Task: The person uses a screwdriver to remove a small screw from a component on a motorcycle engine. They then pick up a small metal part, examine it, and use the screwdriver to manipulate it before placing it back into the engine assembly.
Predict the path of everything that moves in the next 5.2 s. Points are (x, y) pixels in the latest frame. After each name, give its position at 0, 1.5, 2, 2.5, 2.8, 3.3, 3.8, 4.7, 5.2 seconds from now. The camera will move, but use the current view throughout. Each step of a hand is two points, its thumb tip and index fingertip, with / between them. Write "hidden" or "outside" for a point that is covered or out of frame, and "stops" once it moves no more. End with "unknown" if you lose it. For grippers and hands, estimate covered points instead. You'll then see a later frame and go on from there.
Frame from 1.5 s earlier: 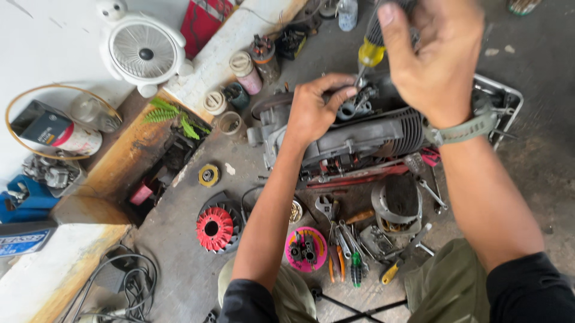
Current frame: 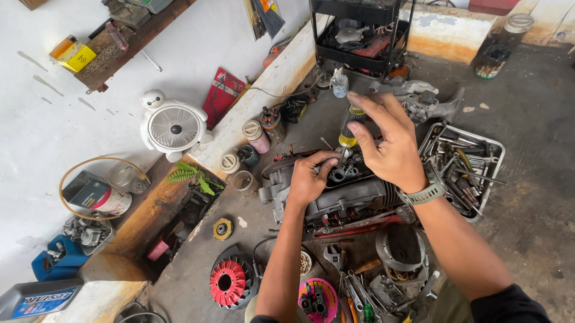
yellow and black screwdriver: (349, 133) (347, 132) (355, 135) (353, 135) (353, 136) (351, 135) (350, 137) (354, 135) (365, 134)
right hand: (351, 120)/(350, 95) (337, 149)/(353, 130) (345, 147)/(348, 142) (341, 151)/(346, 144) (342, 149)/(344, 146) (341, 150)/(346, 145) (342, 151)/(346, 149) (344, 147)/(340, 148) (346, 147)/(342, 146)

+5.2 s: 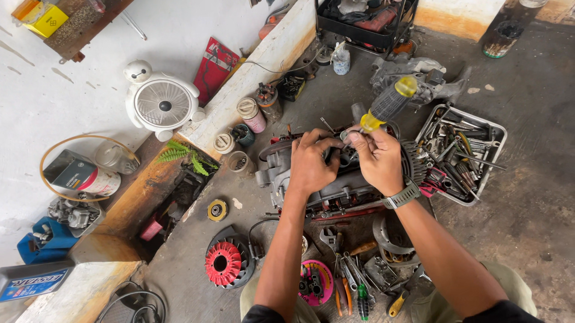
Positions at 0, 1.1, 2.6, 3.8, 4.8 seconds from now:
yellow and black screwdriver: (374, 118) (367, 124) (391, 118) (401, 119) (418, 114)
right hand: (353, 132)/(348, 130) (350, 139)/(356, 128) (371, 132)/(359, 128) (379, 133)/(368, 127) (392, 131)/(383, 124)

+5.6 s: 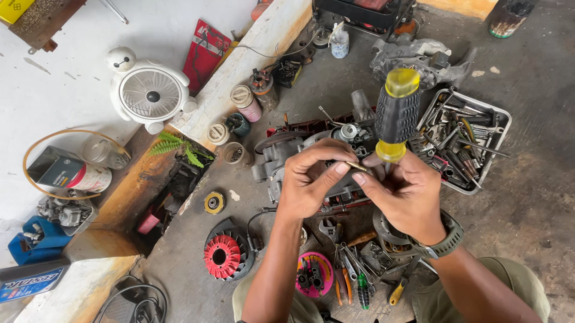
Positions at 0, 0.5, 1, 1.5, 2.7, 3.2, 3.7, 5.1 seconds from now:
yellow and black screwdriver: (392, 144) (423, 191) (425, 135) (395, 155) (410, 192) (414, 190) (425, 205) (431, 205)
small brass needle screw: (358, 166) (361, 168) (357, 167) (354, 163) (368, 184) (376, 187) (384, 190) (379, 193)
left hand: (348, 163)/(352, 158) (357, 166)/(357, 167) (351, 159)/(357, 157) (347, 157)/(353, 150) (359, 183)/(359, 178) (369, 187)/(373, 187) stops
right hand: (360, 173)/(364, 162) (360, 176)/(364, 178) (385, 156)/(365, 152) (389, 165)/(391, 132) (378, 190)/(377, 182) (382, 181)/(387, 179) (388, 191)/(397, 186) (392, 200)/(399, 189)

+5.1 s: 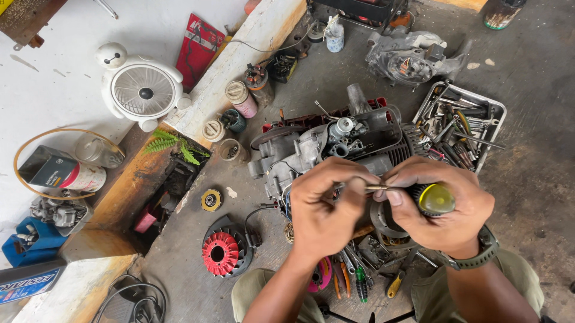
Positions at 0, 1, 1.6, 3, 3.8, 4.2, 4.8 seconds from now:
yellow and black screwdriver: (429, 197) (439, 192) (428, 198) (422, 206) (439, 196) (437, 195) (434, 194)
left hand: (364, 182)/(373, 181) (384, 192)/(382, 171) (379, 189)/(378, 175) (372, 193)/(375, 186) (344, 172)/(363, 166) (379, 191)/(378, 181) (371, 194)/(372, 173)
right hand: (389, 194)/(395, 182) (398, 182)/(404, 176) (386, 187)/(396, 178) (382, 192)/(387, 185) (393, 188)/(399, 180) stops

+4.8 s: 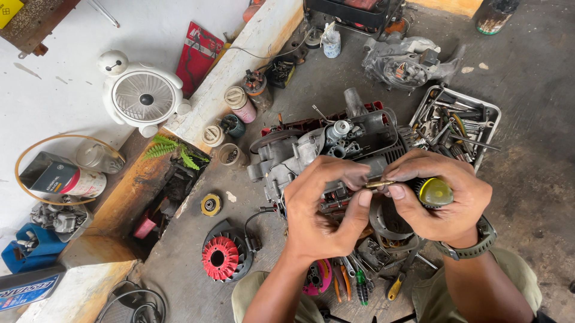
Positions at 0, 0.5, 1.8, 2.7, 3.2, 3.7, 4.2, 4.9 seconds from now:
yellow and black screwdriver: (429, 191) (435, 191) (422, 197) (418, 200) (415, 195) (409, 200) (427, 191) (427, 191)
left hand: (367, 191)/(368, 171) (336, 184)/(355, 178) (375, 187)/(371, 178) (373, 186)/(372, 182) (369, 183)/(369, 181) (359, 189)/(361, 183) (341, 160)/(358, 153) (365, 186)/(367, 179)
right hand: (390, 184)/(397, 175) (392, 183)/(399, 177) (382, 186)/(388, 178) (380, 188)/(384, 181) (378, 183)/(382, 177) (374, 185)/(376, 178) (387, 183)/(392, 172) (389, 182)/(392, 171)

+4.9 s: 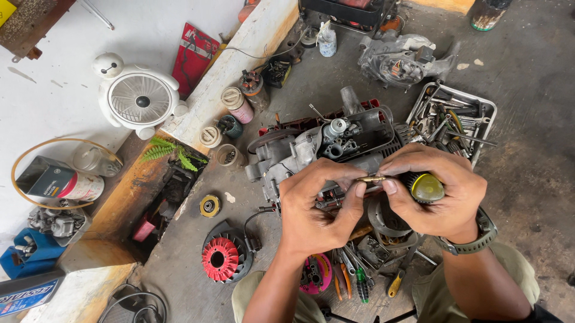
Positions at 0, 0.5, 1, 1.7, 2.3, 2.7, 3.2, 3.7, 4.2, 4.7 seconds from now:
yellow and black screwdriver: (422, 188) (423, 189) (417, 200) (408, 208) (405, 208) (414, 203) (416, 202) (414, 204) stops
left hand: (361, 184)/(362, 177) (362, 187)/(366, 177) (365, 182)/(366, 172) (363, 183)/(367, 173) (358, 180)/(363, 178) (347, 165)/(355, 160) (367, 176)/(373, 165) (368, 178)/(371, 166) (366, 182)/(366, 175) (365, 181)/(365, 177)
right hand: (384, 180)/(388, 169) (383, 183)/(389, 172) (378, 183)/(384, 179) (376, 182)/(381, 179) (378, 182)/(379, 179) (378, 181)/(385, 176) (379, 180)/(389, 175) (379, 180)/(387, 175) stops

